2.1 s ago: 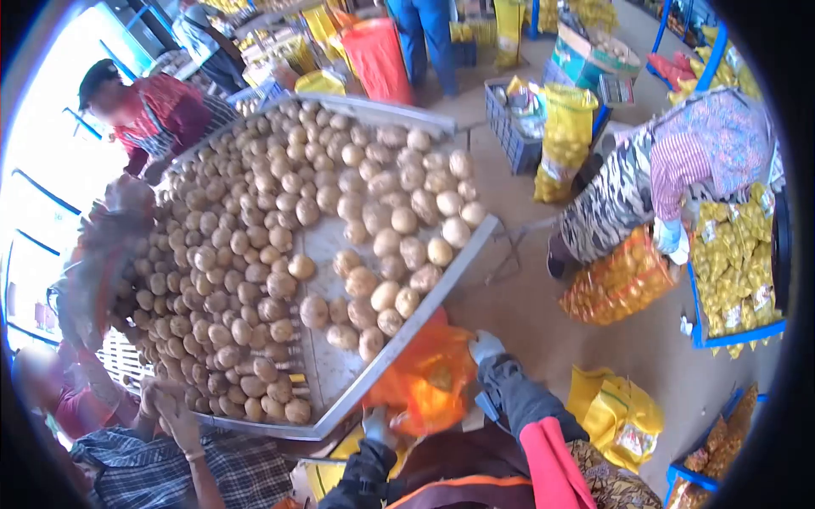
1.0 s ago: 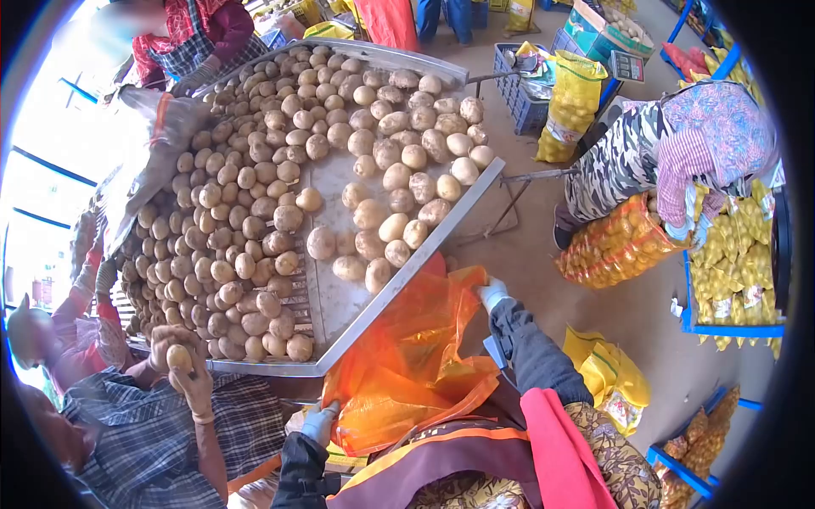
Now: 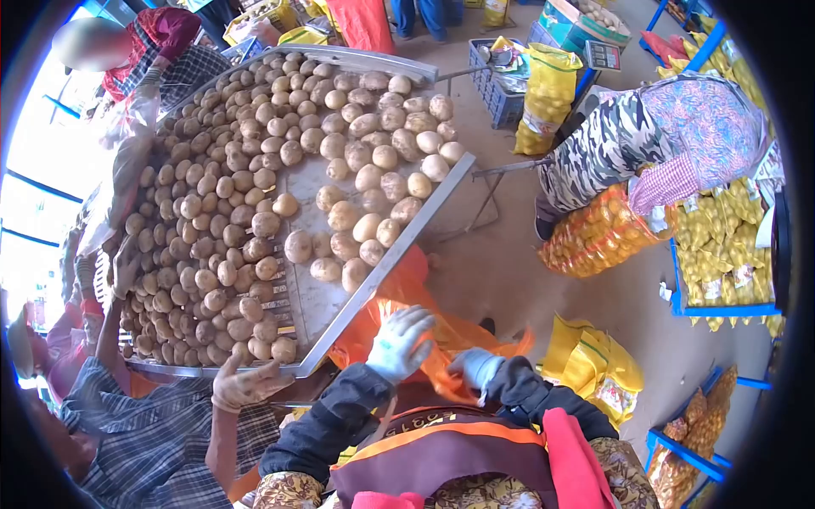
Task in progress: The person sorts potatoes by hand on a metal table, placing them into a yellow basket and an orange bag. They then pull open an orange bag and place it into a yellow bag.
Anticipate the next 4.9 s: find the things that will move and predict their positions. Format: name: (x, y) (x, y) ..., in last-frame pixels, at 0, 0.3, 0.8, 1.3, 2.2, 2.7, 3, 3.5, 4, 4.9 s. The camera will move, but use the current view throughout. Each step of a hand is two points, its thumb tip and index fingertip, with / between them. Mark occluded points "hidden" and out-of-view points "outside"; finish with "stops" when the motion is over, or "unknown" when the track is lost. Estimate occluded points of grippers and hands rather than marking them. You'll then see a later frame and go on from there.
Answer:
orange mesh bag: (448, 350) (447, 368) (474, 372) (540, 395) (439, 306) (431, 351) (478, 329) (604, 232) (601, 222) (580, 175)
orange mesh bag: hidden (423, 317) (419, 286) (431, 327) (395, 327) (367, 327) (367, 327) (367, 327) hidden hidden
left hand: (428, 340)/(430, 315) (416, 360)/(414, 343) (442, 307)/(461, 294) (385, 366)/(385, 364) (440, 394)/(441, 391) (435, 396)/(437, 392) (464, 325)/(469, 331) (582, 216)/(600, 230) (567, 174)/(585, 189) (591, 200)/(585, 207)
right hand: (457, 377)/(448, 374) (467, 392)/(461, 385) (511, 416)/(506, 401) (566, 436)/(572, 421) (367, 310)/(373, 307) (381, 357)/(384, 350) (510, 319)/(519, 295) (609, 298)/(632, 270) (634, 242)/(633, 229) (597, 173)/(597, 173)

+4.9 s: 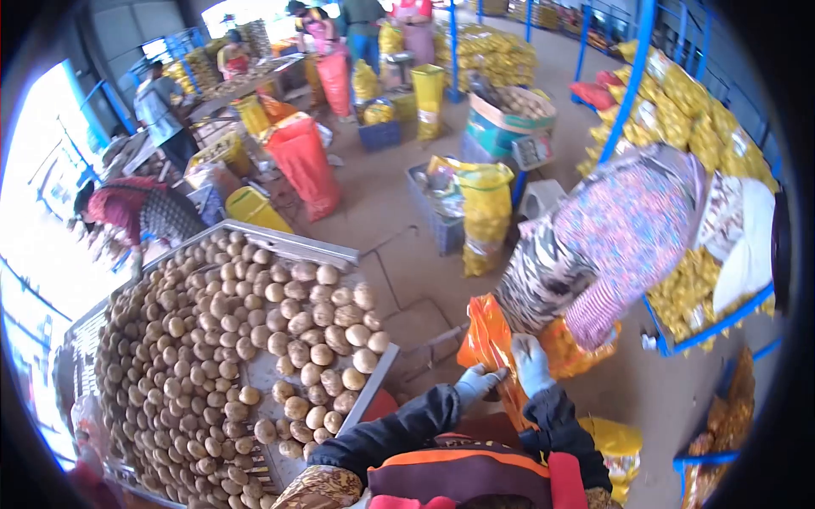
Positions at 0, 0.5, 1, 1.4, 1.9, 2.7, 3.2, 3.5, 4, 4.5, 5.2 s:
orange mesh bag: (494, 346) (514, 345) (534, 302) (554, 314) (580, 332) (657, 362) (656, 371) (653, 359) (651, 346) (649, 334) (638, 347)
left hand: (505, 369)/(505, 370) (525, 321)/(530, 332) (554, 300)/(551, 307) (564, 320)/(561, 325) (588, 335)/(585, 343) (647, 368)/(644, 366) (657, 352)/(650, 351) (653, 343)/(646, 343) (651, 325)/(646, 328) (644, 337)/(638, 339) (625, 337)/(617, 338)
right hand: (509, 343)/(514, 337) (542, 337)/(544, 313) (558, 338)/(563, 336) (563, 345)/(566, 345) (588, 361)/(590, 366) (669, 375)/(671, 370) (668, 385)/(670, 385) (659, 379)/(660, 377) (655, 366)/(653, 367) (656, 351)/(663, 346) (631, 346)/(627, 343)

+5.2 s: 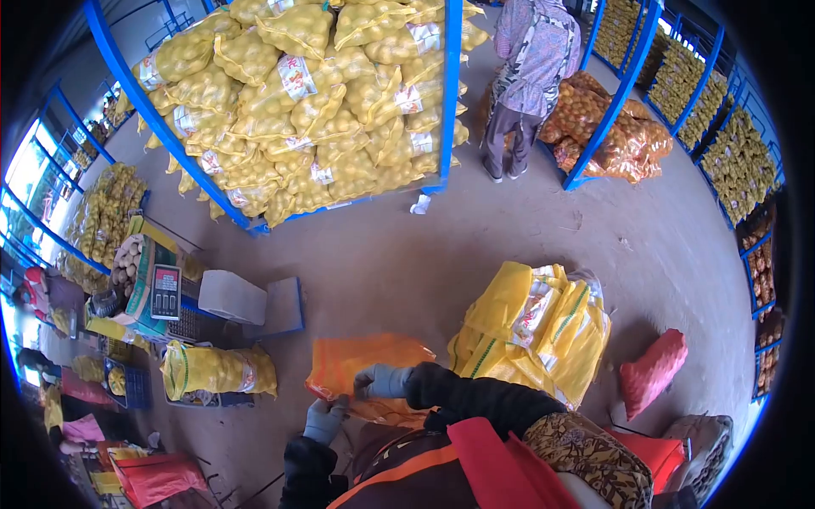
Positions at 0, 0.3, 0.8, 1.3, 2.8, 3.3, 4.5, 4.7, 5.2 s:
orange mesh bag: (369, 369) (352, 395) (307, 435) (265, 450) outside (238, 500) (238, 476) (234, 481) (230, 482)
metal bag stand: (267, 507) (267, 507) (267, 507) (267, 507) (295, 495) (229, 475) stops
left hand: (344, 396)/(344, 395) (327, 402)/(333, 404) (282, 439)/(243, 424) (243, 487)/(236, 484) outside (264, 499)/(267, 497) outside outside outside
right hand: (357, 396)/(354, 393) (346, 379)/(345, 377) (286, 413)/(290, 406) (284, 386)/(281, 384) (310, 485)/(306, 479) (249, 488)/(224, 484) (230, 439)/(230, 436) (229, 448)/(231, 445) (219, 457)/(220, 456)

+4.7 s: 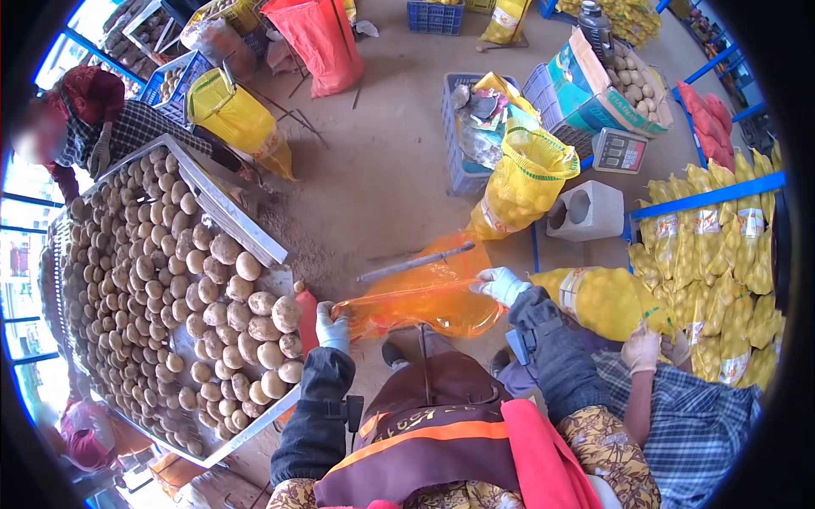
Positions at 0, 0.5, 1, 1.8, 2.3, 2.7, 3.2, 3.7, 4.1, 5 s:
orange mesh bag: (420, 302) (412, 284) (409, 288) (401, 291) (419, 320) (426, 322) (437, 352) (439, 342) (429, 238) (429, 238)
left hand: (346, 308)/(336, 307) (342, 303)/(337, 305) (344, 292)/(345, 297) (336, 279)/(335, 291) (357, 344)/(348, 334) (369, 365)/(385, 358) (381, 427)/(387, 403) (374, 413)/(390, 391) (389, 417)/(399, 395) (519, 405)/(517, 398)
right hand: (469, 287)/(469, 283) (447, 256)/(446, 252) (449, 260)/(459, 271) (452, 257)/(460, 267) (474, 298)/(478, 286) (481, 337)/(465, 324) (471, 418)/(483, 402) (469, 387)/(471, 388) (479, 416)/(481, 403) (460, 496)/(457, 494)

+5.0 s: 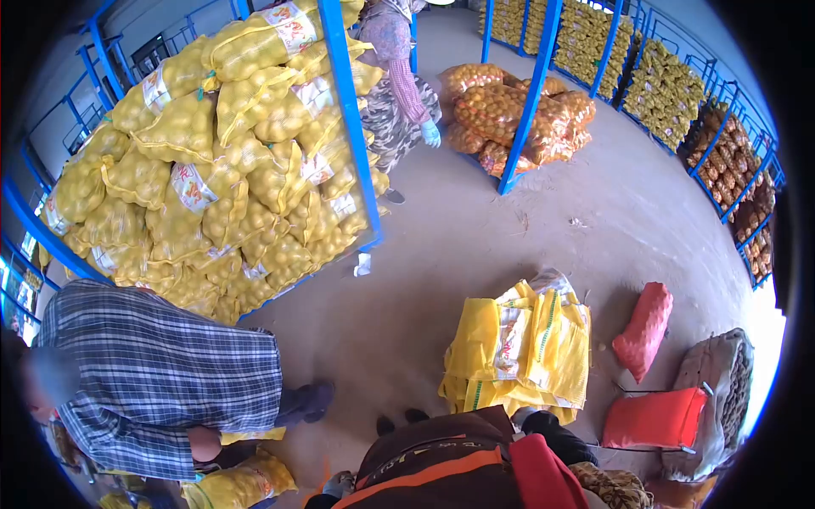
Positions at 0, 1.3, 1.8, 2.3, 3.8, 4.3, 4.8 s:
orange mesh bag: (318, 494) (318, 494) (318, 494) (318, 494) outside outside outside
left hand: (350, 476)/(350, 472) (353, 485)/(355, 484) outside outside unknown
right hand: (508, 425)/(511, 421) (518, 229)/(535, 208) (527, 325)/(538, 311) (476, 459)/(480, 454) outside outside outside

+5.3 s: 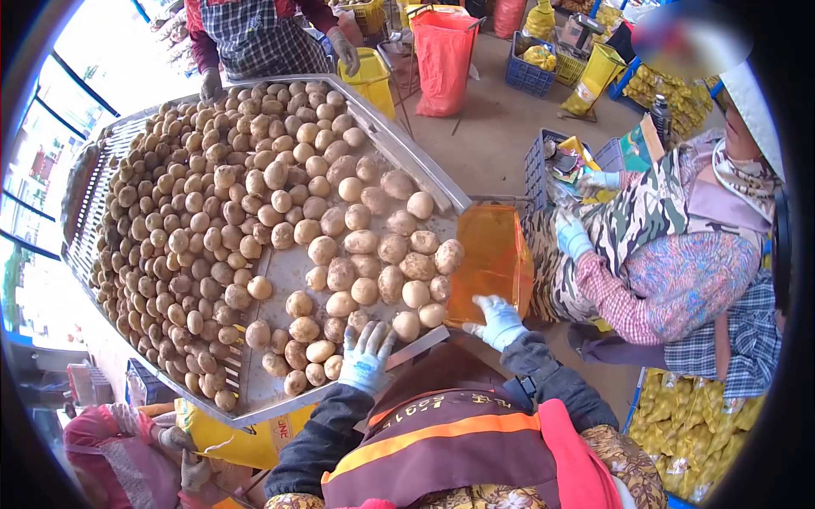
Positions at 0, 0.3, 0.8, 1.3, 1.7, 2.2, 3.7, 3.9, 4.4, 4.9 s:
handful of potatoes: hidden hidden hidden hidden hidden (288, 297) (273, 331) (257, 335) (263, 363) (278, 376)
round potato: (260, 288) (260, 288) (260, 288) (260, 288) (260, 288) (260, 288) (260, 288) (260, 288) (254, 288) (298, 304)
left hand: (395, 370)/(391, 333) (396, 359)/(390, 328) (395, 353)/(389, 325) (388, 325)/(377, 287) (355, 314)/(344, 283) (280, 285)/(295, 280) (250, 321)/(272, 305) (230, 333)/(253, 311) (233, 362)/(255, 344) (246, 369)/(271, 348)
right hand: (469, 327)/(477, 299) (410, 297)/(401, 262) (382, 219)/(381, 202) (361, 210)/(367, 204) (328, 205)/(328, 201) (272, 224)/(267, 201) (295, 260)/(296, 240) (267, 294)/(264, 275) (251, 302)/(241, 282) (336, 293)/(333, 274)

